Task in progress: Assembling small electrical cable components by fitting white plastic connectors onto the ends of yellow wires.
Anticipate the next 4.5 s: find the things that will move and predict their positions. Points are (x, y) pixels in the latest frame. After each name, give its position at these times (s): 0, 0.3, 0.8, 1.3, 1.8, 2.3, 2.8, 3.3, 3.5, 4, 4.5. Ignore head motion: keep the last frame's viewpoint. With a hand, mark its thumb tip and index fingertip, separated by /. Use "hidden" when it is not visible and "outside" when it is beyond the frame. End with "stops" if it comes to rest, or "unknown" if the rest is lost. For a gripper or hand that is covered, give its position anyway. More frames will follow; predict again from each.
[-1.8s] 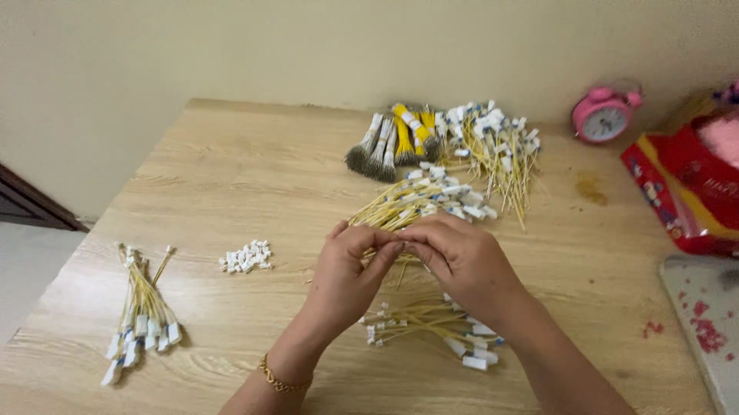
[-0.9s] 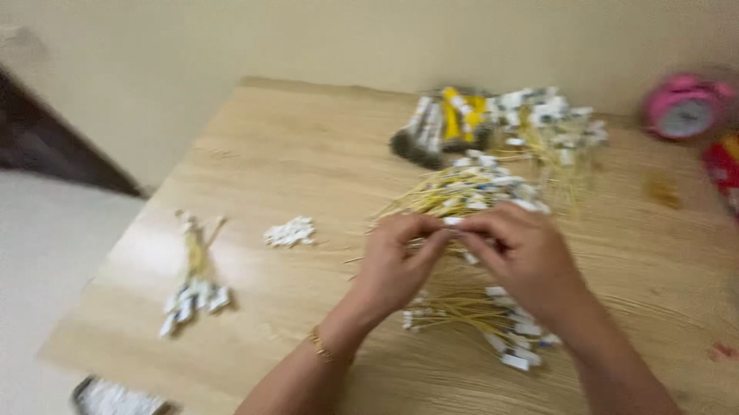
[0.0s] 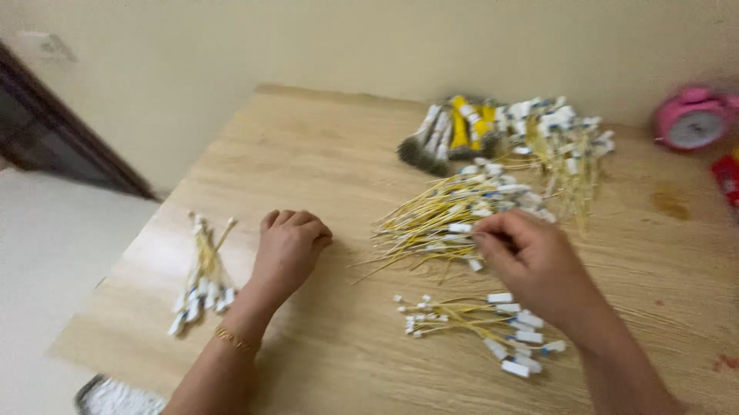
yellow wire cable with white and blue plug: (476, 235) (475, 234) (477, 234) (478, 240) (498, 253) (499, 255) (499, 254) (491, 252) (487, 250) (477, 298) hidden
small white plastic connector: hidden hidden (461, 232) (463, 236) (459, 242) (460, 243) (459, 244) (464, 242) (462, 240) (403, 295) hidden
left hand: (327, 240)/(326, 239) (424, 220)/(427, 214) (458, 241)/(464, 225) (445, 233)/(455, 229) (443, 230)/(456, 234) (445, 232)/(456, 235) (446, 233)/(457, 236) (451, 238)/(458, 239) (449, 236)/(453, 241) (443, 237)/(445, 241) (422, 257)/(423, 250)
right hand: (481, 246)/(472, 243) (481, 245)/(476, 247) (481, 241)/(478, 250) (478, 246)/(480, 254) (475, 251)/(479, 263) (475, 252)/(479, 264) (478, 251)/(480, 266) (473, 250)/(477, 262) (469, 252)/(471, 263) (510, 235)/(502, 243) (478, 227)/(470, 219)

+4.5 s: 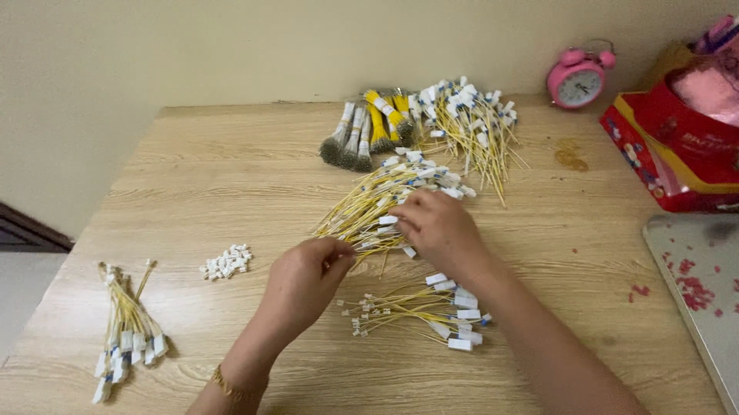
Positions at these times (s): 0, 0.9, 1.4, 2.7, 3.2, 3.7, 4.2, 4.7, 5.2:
yellow wire cable with white and blue plug: hidden (372, 229) (373, 223) (370, 223) (388, 211) (377, 229) (396, 209) (365, 226) (371, 227)
left hand: (351, 263)/(352, 256) (348, 220)/(357, 209) (356, 227)/(363, 217) (362, 230)/(344, 192) (360, 232)/(359, 232) (381, 241)/(376, 211) (353, 232)/(355, 231) (365, 236)/(368, 228) (363, 235)/(369, 229)
right hand: (404, 221)/(396, 215) (393, 233)/(393, 228) (387, 228)/(390, 223) (386, 219)/(382, 218) (433, 195)/(433, 192) (396, 226)/(389, 230) (456, 208)/(448, 187) (375, 230)/(369, 230) (383, 229)/(380, 235)

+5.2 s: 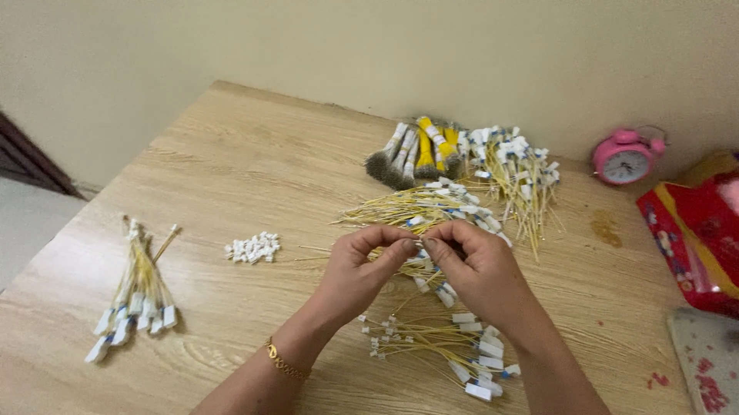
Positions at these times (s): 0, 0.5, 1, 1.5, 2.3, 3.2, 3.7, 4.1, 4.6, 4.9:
yellow wire cable with white and blue plug: (420, 240) (424, 239) (427, 238) (429, 246) (434, 252) (421, 252) (415, 313) hidden hidden hidden
yellow wire cable with white and blue plug: hidden hidden hidden hidden hidden hidden hidden (406, 241) (401, 232) (419, 215)
small white plastic connector: hidden hidden hidden (417, 242) (421, 251) (413, 252) (360, 314) hidden hidden hidden
left hand: (412, 246)/(418, 242) (320, 233)/(325, 217) (282, 242)/(280, 240) (407, 248)/(410, 236) (406, 250)/(414, 242) (403, 253)/(409, 245) (357, 272)/(359, 260) (393, 258)/(393, 247) (376, 235)/(379, 229) (390, 201)/(394, 179)
right hand: (433, 245)/(426, 250) (429, 247)/(426, 247) (431, 248)/(428, 246) (437, 256)/(435, 262) (433, 261)/(433, 267) (423, 259)/(420, 269) (442, 245)/(436, 241) (431, 255)/(422, 236) (418, 240)/(428, 242) (450, 219)/(444, 211)

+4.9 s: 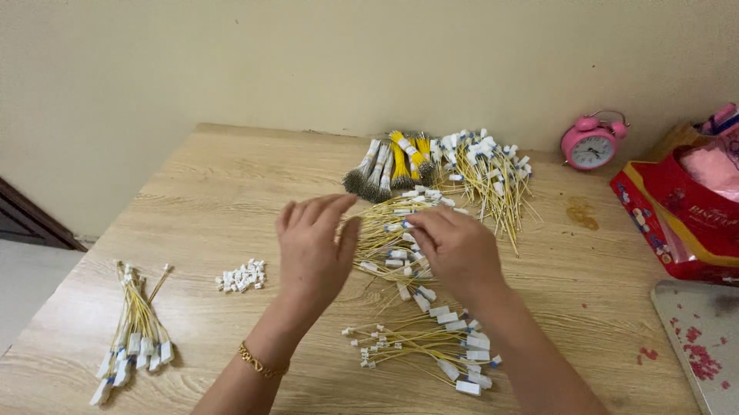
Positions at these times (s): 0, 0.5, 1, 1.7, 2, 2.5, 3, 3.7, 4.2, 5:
yellow wire cable with white and blue plug: (387, 228) (407, 231) (376, 251) (384, 249) (384, 249) (380, 251) (381, 255) (395, 252) (394, 258) (414, 268)
small white plastic connector: hidden hidden hidden hidden hidden hidden hidden hidden (342, 250) (378, 265)
left hand: (357, 219)/(358, 198) (358, 252)/(366, 252) (375, 259)/(378, 256) (376, 260)/(382, 251) (373, 257)/(378, 249) (369, 254)/(374, 251) (370, 253)/(374, 254) (256, 288)/(252, 286) (342, 261)/(340, 245) (370, 267)/(375, 255)
right hand: (416, 229)/(410, 222) (465, 222)/(456, 213) (384, 259)/(375, 254) (391, 253)/(385, 258) (394, 251)/(387, 258) (392, 253)/(387, 258) (389, 265)/(391, 259) (400, 262)/(399, 265) (398, 266)/(395, 273) (394, 273)/(399, 281)

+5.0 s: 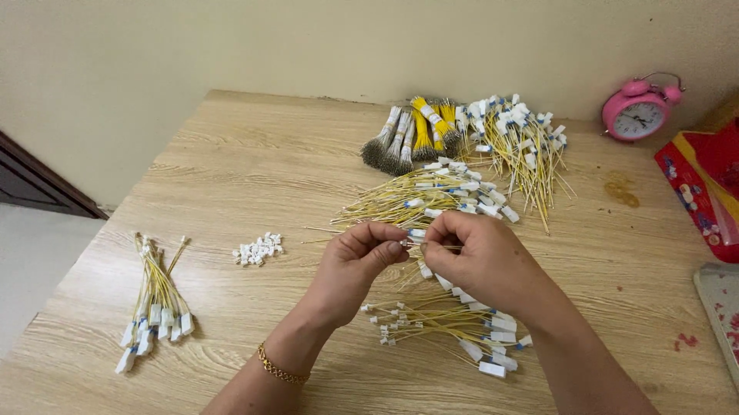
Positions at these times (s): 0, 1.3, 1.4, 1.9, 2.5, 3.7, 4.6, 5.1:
yellow wire cable with white and blue plug: (446, 246) (419, 245) (418, 244) (430, 249) (445, 302) hidden hidden hidden
yellow wire cable with white and blue plug: hidden hidden hidden hidden (411, 210) (416, 239) (398, 237) (409, 240)
left hand: (398, 244)/(404, 232) (397, 248)/(401, 237) (397, 246)/(401, 235) (403, 251)/(406, 242) (415, 308)/(418, 303) (400, 249)/(402, 253) (391, 245)/(392, 240) (282, 259)/(283, 244)
right hand: (425, 251)/(430, 260) (420, 254)/(421, 258) (420, 248)/(421, 256) (414, 252)/(419, 258) (422, 210)/(429, 205) (422, 245)/(421, 240) (409, 256)/(406, 253) (417, 245)/(411, 246)

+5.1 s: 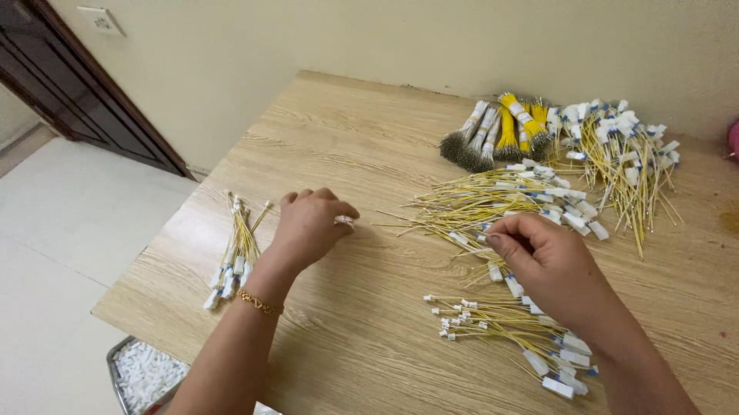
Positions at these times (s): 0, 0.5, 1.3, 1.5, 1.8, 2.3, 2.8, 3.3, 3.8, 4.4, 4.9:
yellow wire cable with white and blue plug: (487, 235) (495, 237) (522, 249) (524, 251) (506, 245) (503, 244) (499, 243) (511, 299) hidden hidden hidden
yellow wire cable with white and blue plug: hidden hidden hidden hidden hidden hidden hidden hidden (476, 229) (500, 231) (492, 228)
small white plastic connector: hidden (387, 214) (491, 236) (494, 237) (500, 239) (495, 239) (495, 238) hidden hidden hidden hidden
left hand: (352, 232)/(354, 219) (390, 216)/(386, 216) (479, 226)/(488, 225) (482, 230)/(489, 229) (487, 236)/(492, 233) (483, 234)/(490, 232) (488, 242)/(492, 238) (462, 284)/(468, 287) (468, 244)/(473, 237) (490, 239)/(496, 236) (478, 237)/(483, 241)
right hand: (495, 242)/(487, 241) (502, 245)/(496, 246) (506, 249)/(506, 258) (505, 250)/(507, 260) (511, 251)/(512, 263) (505, 250)/(506, 260) (504, 254)/(503, 261) (596, 216)/(590, 220) (497, 228)/(497, 220) (541, 231)/(523, 224) (515, 233)/(503, 210)

